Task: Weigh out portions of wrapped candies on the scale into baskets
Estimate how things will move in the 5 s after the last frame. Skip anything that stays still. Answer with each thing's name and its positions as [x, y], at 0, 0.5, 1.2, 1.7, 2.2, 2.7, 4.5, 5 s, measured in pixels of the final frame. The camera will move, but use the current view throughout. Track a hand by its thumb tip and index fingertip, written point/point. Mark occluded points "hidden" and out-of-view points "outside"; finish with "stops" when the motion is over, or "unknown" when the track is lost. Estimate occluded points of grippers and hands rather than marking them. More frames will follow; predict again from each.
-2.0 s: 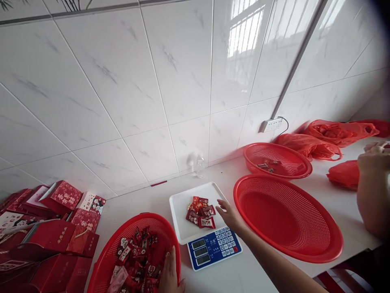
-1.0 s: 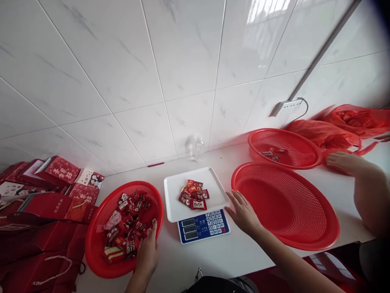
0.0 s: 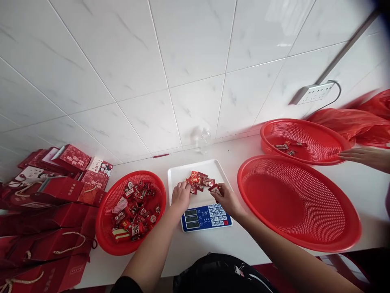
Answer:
round red basket of assorted candies: [131, 212] [131, 212] [130, 214] [128, 216] [132, 203] [129, 207] [135, 220] [132, 223]
red perforated plastic basket: [296, 202] [296, 202] [296, 202] [296, 202] [296, 202] [296, 202] [339, 220] [293, 208]
few dark red and white wrapped candies: [214, 189] [216, 207] [266, 195] [266, 195] [266, 195] [266, 195] hidden hidden
handful of red wrapped candies: [201, 180] [201, 180] [201, 180] [196, 180] [207, 164] [277, 193] [292, 214] [292, 214]
left hand: [190, 192]/[193, 190] [203, 203]/[203, 205] [165, 215]/[160, 211] [164, 215]/[162, 212] [164, 214]/[160, 208] [164, 214]/[160, 210] [166, 236]/[165, 229] [156, 232]/[153, 214]
right hand: [211, 191]/[213, 189] [219, 199]/[215, 200] [194, 190]/[195, 176] [189, 182]/[189, 181] [209, 162]/[207, 170] [261, 176]/[264, 174] [281, 229]/[274, 217] [247, 222]/[247, 205]

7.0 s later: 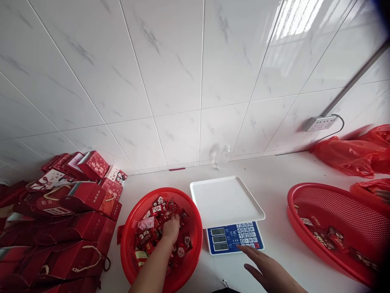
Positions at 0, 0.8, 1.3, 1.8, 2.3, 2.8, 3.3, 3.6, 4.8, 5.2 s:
red packet with gold round print: hidden [213, 241] [224, 196] stops
pair of dark red candy packets: hidden [200, 248] [210, 224] [219, 210] [222, 209] stops
small bunch of red wrapped candies: hidden hidden hidden hidden hidden hidden [156, 224] [164, 233] [222, 198] [215, 196]
left hand: [174, 222]/[178, 219] [206, 235]/[202, 239] [217, 210]/[217, 210] [224, 212]/[215, 199] [172, 236]/[170, 222] [158, 241]/[160, 225] [160, 225]/[159, 226] [165, 233]/[164, 236] [218, 202]/[223, 194] [170, 210]/[173, 208]
right hand: [245, 264]/[235, 246] [218, 234]/[212, 230] [232, 227]/[226, 228] [246, 241]/[238, 241] [249, 247]/[240, 247] [241, 246]/[234, 245] [246, 250]/[239, 249] [246, 251]/[240, 250] [261, 258]/[257, 257] [249, 249]/[244, 249]

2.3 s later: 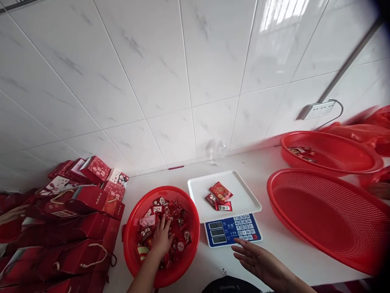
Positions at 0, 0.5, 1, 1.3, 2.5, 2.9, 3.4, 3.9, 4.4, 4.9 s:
small bunch of red wrapped candies: hidden hidden [155, 221] [163, 229] [215, 192] [209, 191] stops
small shiny orange-red candy: hidden hidden hidden hidden hidden hidden hidden hidden [166, 206] [217, 191]
left hand: [172, 232]/[170, 218] [159, 237]/[161, 222] [160, 221]/[160, 223] [165, 229]/[165, 232] [213, 197]/[218, 189] [168, 207]/[172, 205] [166, 232]/[165, 223] [170, 210]/[170, 203] [168, 209]/[172, 206] [214, 194]/[218, 187]
right hand: [242, 238]/[234, 239] [234, 237]/[229, 237] [239, 241]/[234, 240] [239, 242]/[235, 241] [254, 248]/[251, 247] [242, 240]/[238, 240] [234, 241]/[231, 240] [242, 243]/[238, 243] [246, 243]/[245, 243] [245, 238]/[242, 237]

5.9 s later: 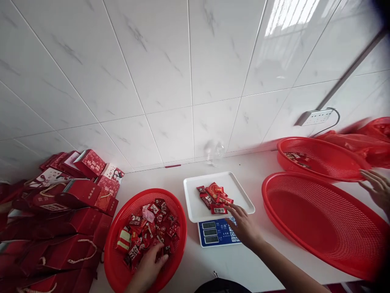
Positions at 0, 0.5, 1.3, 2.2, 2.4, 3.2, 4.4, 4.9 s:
round red basket of assorted candies: [146, 241] [145, 239] [151, 231] hidden hidden [146, 255] stops
red packet with gold round print: [216, 191] [216, 191] [216, 191] [265, 190] [279, 189] [299, 231] stops
pink wrapped candy: [148, 214] [148, 214] [148, 214] [148, 214] [148, 214] [148, 214] [148, 214] [150, 233]
left hand: [165, 256]/[165, 246] [185, 233]/[182, 224] [191, 267]/[188, 239] unknown
right hand: [227, 217]/[223, 206] [220, 204]/[214, 197] [245, 199]/[251, 187] unknown

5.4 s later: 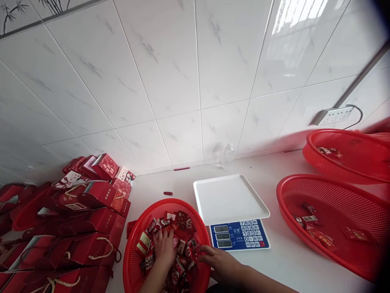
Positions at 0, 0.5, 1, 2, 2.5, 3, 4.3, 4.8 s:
pink wrapped candy: [174, 241] [184, 221] [210, 216] [215, 211] [214, 214] stops
red packet with gold lettering: hidden [195, 229] [224, 224] [220, 199] stops
red packet with white picture: hidden hidden hidden [246, 212] [240, 204] stops
dark red and white wrapped candy: hidden hidden hidden hidden hidden hidden [176, 216] [230, 213]
small red and white wrapped candy: hidden hidden hidden hidden hidden hidden [179, 209] [212, 194]
left hand: [172, 249]/[172, 230] [192, 222]/[188, 214] [220, 213]/[216, 208] [220, 206]/[216, 201] [189, 213]/[185, 204] [173, 243]/[166, 229] [181, 217]/[177, 211] [219, 212]/[221, 194]
right hand: [207, 275]/[193, 263] [212, 241]/[204, 224] [233, 214]/[232, 218] [249, 209]/[250, 211] [242, 219]/[241, 214] [217, 281]/[204, 262] [231, 259]/[225, 252] [243, 260]/[236, 254]

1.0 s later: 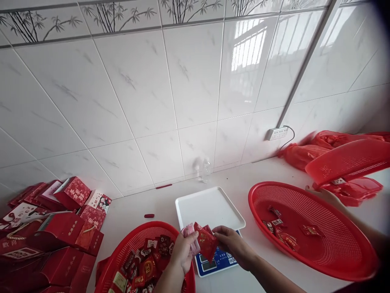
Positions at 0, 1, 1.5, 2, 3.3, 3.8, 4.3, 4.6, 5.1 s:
pink wrapped candy: [191, 236] [197, 229] stops
red packet with gold lettering: [207, 243] [202, 214] stops
red packet with white picture: hidden [226, 225] [220, 218] stops
dark red and white wrapped candy: hidden hidden hidden hidden [157, 242] [213, 229] stops
small red and white wrapped candy: hidden hidden hidden hidden [160, 234] [194, 211] [205, 210] [176, 226] hidden
left hand: [200, 231]/[197, 226] [201, 224]/[197, 218] [171, 236]/[167, 226] [155, 279]/[146, 261] [162, 243]/[158, 236] [201, 230]/[202, 210] [208, 214]/[209, 207] [177, 227]/[179, 225] [158, 292]/[159, 275]
right hand: [212, 230]/[212, 234] [227, 222]/[229, 224] [221, 234]/[221, 229] outside [214, 282]/[209, 276] [225, 281]/[219, 276] unknown

